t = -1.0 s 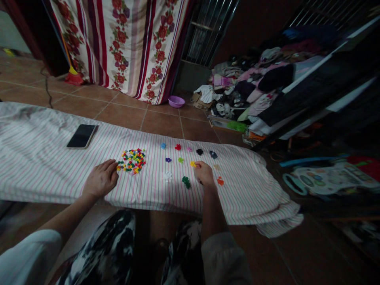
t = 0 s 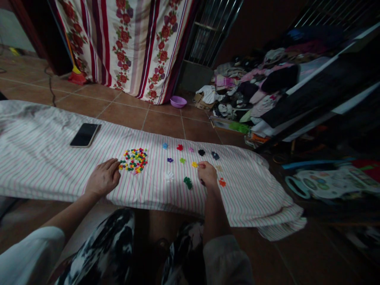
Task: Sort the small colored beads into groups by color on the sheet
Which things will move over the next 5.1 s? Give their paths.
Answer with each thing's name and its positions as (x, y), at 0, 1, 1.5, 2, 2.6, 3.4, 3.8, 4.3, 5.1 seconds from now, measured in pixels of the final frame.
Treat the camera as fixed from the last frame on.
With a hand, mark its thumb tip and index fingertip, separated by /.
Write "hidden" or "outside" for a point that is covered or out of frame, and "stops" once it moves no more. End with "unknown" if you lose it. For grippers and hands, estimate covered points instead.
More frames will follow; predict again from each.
yellow bead: hidden hidden (138, 170) (137, 169) (153, 164) (199, 161) stops
right hand: (201, 167)/(198, 165) (145, 170)/(142, 170) (140, 172)/(138, 170) (140, 171)/(137, 170) (156, 166)/(152, 164) (202, 162)/(198, 158) (200, 166)/(194, 162) stops

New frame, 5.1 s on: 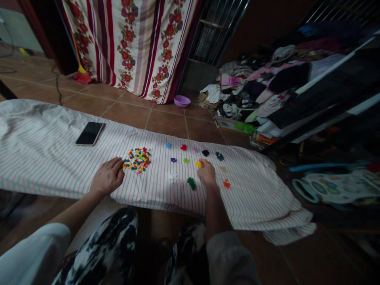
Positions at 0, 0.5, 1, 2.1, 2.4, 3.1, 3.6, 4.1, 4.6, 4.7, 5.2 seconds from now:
yellow bead: hidden hidden hidden (141, 164) (145, 162) (165, 161) (195, 157) (197, 161) stops
right hand: (202, 167)/(198, 160) (198, 161)/(195, 154) (151, 163)/(147, 164) (143, 167)/(142, 167) (145, 166)/(144, 166) (165, 164)/(163, 162) (197, 160)/(194, 157) (198, 162)/(196, 160) stops

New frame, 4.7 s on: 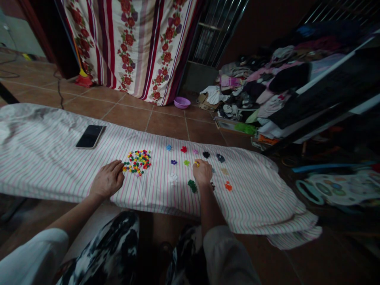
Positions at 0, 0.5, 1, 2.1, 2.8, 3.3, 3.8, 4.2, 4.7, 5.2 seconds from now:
yellow bead: hidden hidden hidden hidden (137, 168) (141, 163) (168, 159) (195, 157) (199, 162) (198, 163)
right hand: (197, 164)/(195, 162) (198, 165)/(196, 163) (196, 162)/(195, 160) (140, 170)/(137, 171) (138, 171)/(137, 172) (143, 166)/(140, 166) (169, 160)/(166, 162) (196, 160)/(193, 158) (202, 163)/(199, 160) (199, 164)/(196, 162)

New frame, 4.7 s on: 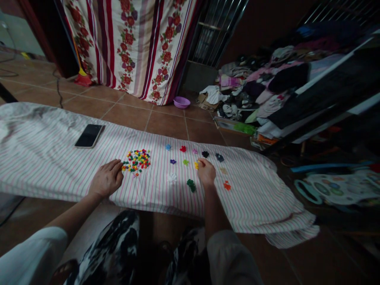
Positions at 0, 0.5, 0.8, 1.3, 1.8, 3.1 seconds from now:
right hand: (201, 163)/(198, 160) (198, 163)/(195, 162) (196, 164)/(196, 161) (201, 161)/(199, 161) (205, 161)/(203, 158) (146, 167)/(143, 167)

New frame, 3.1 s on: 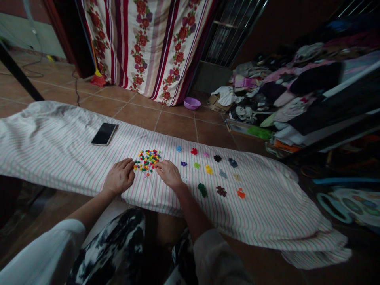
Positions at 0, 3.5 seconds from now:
left hand: (132, 171)/(135, 163) (141, 191)/(128, 166)
right hand: (157, 168)/(154, 168) (240, 189)/(237, 186)

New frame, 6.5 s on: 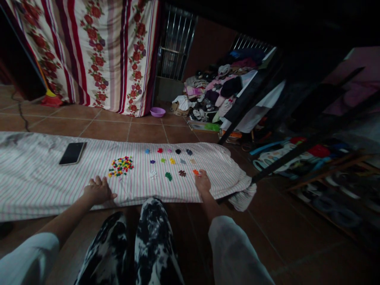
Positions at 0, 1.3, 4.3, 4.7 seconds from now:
right hand: (198, 176)/(200, 170) (198, 173)/(202, 172) (149, 172)/(146, 174) (149, 173)/(146, 174)

